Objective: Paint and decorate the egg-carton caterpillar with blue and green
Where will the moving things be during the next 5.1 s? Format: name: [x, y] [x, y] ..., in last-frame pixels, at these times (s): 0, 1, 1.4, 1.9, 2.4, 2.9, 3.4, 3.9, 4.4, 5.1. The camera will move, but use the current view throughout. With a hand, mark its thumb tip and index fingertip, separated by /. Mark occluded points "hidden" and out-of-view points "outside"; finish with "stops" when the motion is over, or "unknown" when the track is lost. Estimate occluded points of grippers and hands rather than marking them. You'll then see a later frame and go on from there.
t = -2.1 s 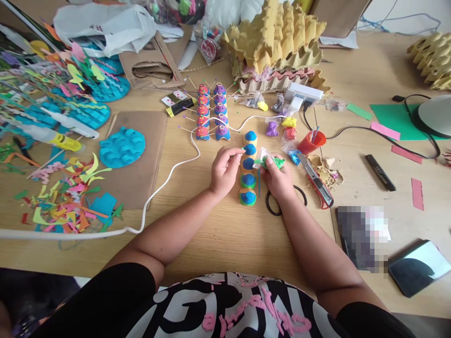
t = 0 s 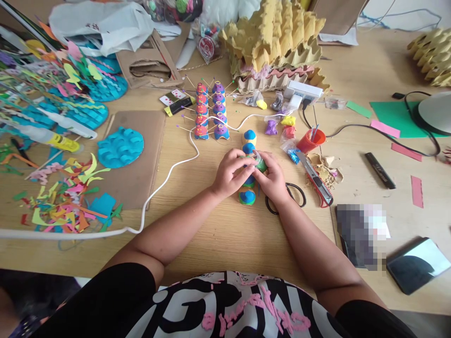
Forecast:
small plastic bag of green clay: [260, 163] [262, 165] [261, 164] [259, 164] [257, 165] [256, 166] [256, 167] [268, 159] [277, 151] [277, 151]
small piece of green clay: hidden [246, 153] [246, 153] [245, 152] [246, 151] [246, 153] [247, 153] [240, 153] [246, 153] [255, 162]
left hand: [253, 167]/[257, 164] [252, 163]/[251, 162] [252, 163]/[251, 162] [252, 162]/[251, 160] [251, 162]/[250, 162] [252, 162]/[251, 162] [253, 163]/[252, 163] [243, 156]/[248, 148] [244, 156]/[245, 147] [251, 164]/[254, 153]
right hand: [246, 168]/[249, 153] [257, 164]/[255, 164] [258, 163]/[256, 164] [261, 162]/[260, 162] [260, 162]/[258, 162] [257, 163]/[257, 163] [257, 163]/[256, 166] [269, 156]/[267, 156] [281, 154]/[293, 141] [252, 164]/[250, 160]

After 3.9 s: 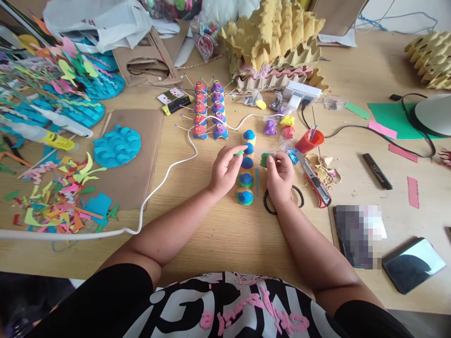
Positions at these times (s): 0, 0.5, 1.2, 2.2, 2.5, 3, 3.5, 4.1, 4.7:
small plastic bag of green clay: [266, 160] [275, 151] stops
small piece of green clay: [239, 153] [245, 153] [253, 162] [255, 161] [254, 164] [256, 165] [253, 163] [255, 166] [257, 165]
left hand: [241, 156]/[247, 148] [243, 156]/[244, 147] [250, 164]/[253, 153] [251, 163]/[254, 158] [255, 168]/[257, 156] [254, 166]/[257, 163] [249, 161]/[255, 157] [251, 162]/[249, 165] [253, 165]/[255, 163]
right hand: [268, 156]/[266, 157] [280, 155]/[292, 142] [251, 164]/[249, 160] [262, 161]/[258, 161] [259, 161]/[256, 167] [254, 167]/[253, 164] [256, 164]/[252, 167] [246, 170]/[249, 158] [255, 164]/[252, 168]

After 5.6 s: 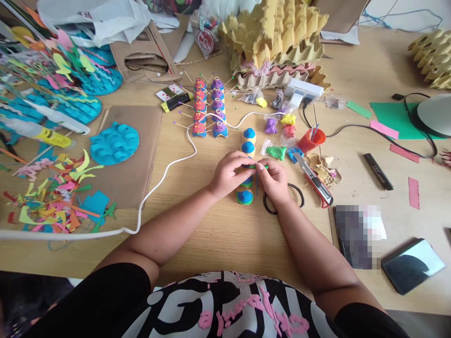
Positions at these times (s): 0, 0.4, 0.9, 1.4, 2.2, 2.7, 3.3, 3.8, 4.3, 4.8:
small piece of green clay: [253, 166] [256, 165] [255, 165] [269, 155] [251, 163] [254, 161] [252, 163] [256, 163] stops
left hand: [255, 169]/[255, 165] [253, 165]/[252, 165] [253, 166]/[256, 160] [251, 164]/[255, 155] [252, 164]/[254, 161] [252, 162]/[255, 160] [256, 169]/[258, 157] [252, 165]/[257, 161] [252, 163]/[255, 161] [242, 155]/[249, 153]
right hand: [256, 163]/[253, 171] [259, 160]/[256, 168] [273, 154]/[265, 162] [276, 150]/[268, 160] [258, 163]/[251, 170] [258, 160]/[256, 174] [255, 163]/[252, 172] [255, 163]/[251, 169] [254, 164]/[252, 168] [260, 159]/[259, 174]

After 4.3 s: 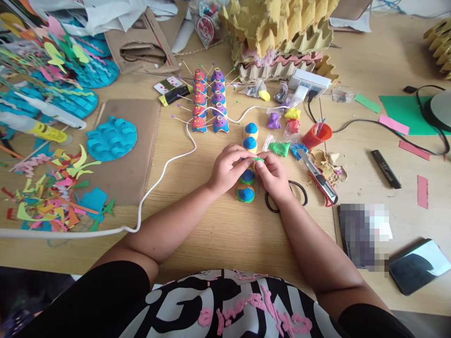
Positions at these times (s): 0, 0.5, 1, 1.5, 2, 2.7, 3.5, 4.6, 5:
left hand: [254, 159]/[257, 158] [244, 151]/[251, 149] [256, 162]/[256, 161] [254, 159]/[253, 162] [256, 160]/[255, 159] [252, 158]/[255, 159] [254, 158]/[251, 161] [251, 156]/[250, 155] [248, 153]/[246, 163]
right hand: [256, 161]/[254, 165] [262, 156]/[262, 171] [262, 158]/[257, 176] [253, 163]/[252, 166] [260, 159]/[256, 165] [262, 155]/[257, 174] [258, 158]/[255, 167] [257, 157]/[260, 159] [266, 154]/[260, 173]

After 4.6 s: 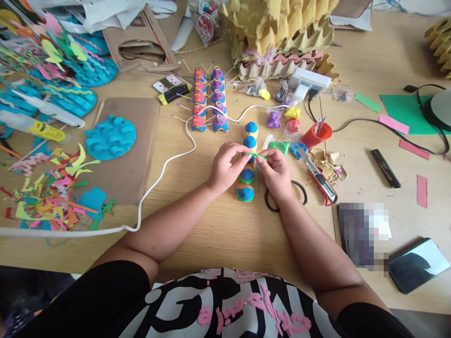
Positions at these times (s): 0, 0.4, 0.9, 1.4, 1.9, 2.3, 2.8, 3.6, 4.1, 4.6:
left hand: [250, 155]/[250, 154] [248, 153]/[245, 162] [249, 152]/[247, 152] [246, 150]/[243, 160] [249, 153]/[248, 150] [258, 165]/[254, 152] [251, 154]/[251, 153] [249, 150]/[245, 161] [251, 152]/[247, 163] [246, 148]/[248, 146]
right hand: [257, 156]/[260, 158] [266, 153]/[260, 172] [258, 155]/[264, 159] [266, 153]/[261, 171] [265, 152]/[264, 168] [267, 152]/[263, 169] [255, 158]/[259, 161] [254, 159]/[256, 158] [254, 160]/[256, 151] [254, 158]/[257, 159]

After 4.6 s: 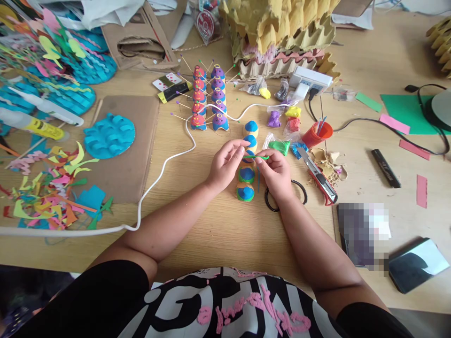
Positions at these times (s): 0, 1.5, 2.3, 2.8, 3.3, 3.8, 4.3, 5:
small piece of green clay: [258, 157] [254, 154] [249, 154] [250, 155] [251, 153] [256, 156] [255, 155] [252, 159]
left hand: [246, 147]/[248, 145] [252, 155]/[248, 142] [252, 155]/[248, 144] [243, 145]/[248, 144] [252, 154]/[251, 150] [249, 149]/[249, 149] [250, 150]/[248, 154] [245, 147]/[239, 163]
right hand: [255, 158]/[257, 158] [249, 160]/[255, 150] [255, 156]/[256, 158] [259, 153]/[257, 157] [263, 151]/[258, 158] [252, 161]/[256, 155] [259, 154]/[259, 159] [263, 153]/[259, 169]

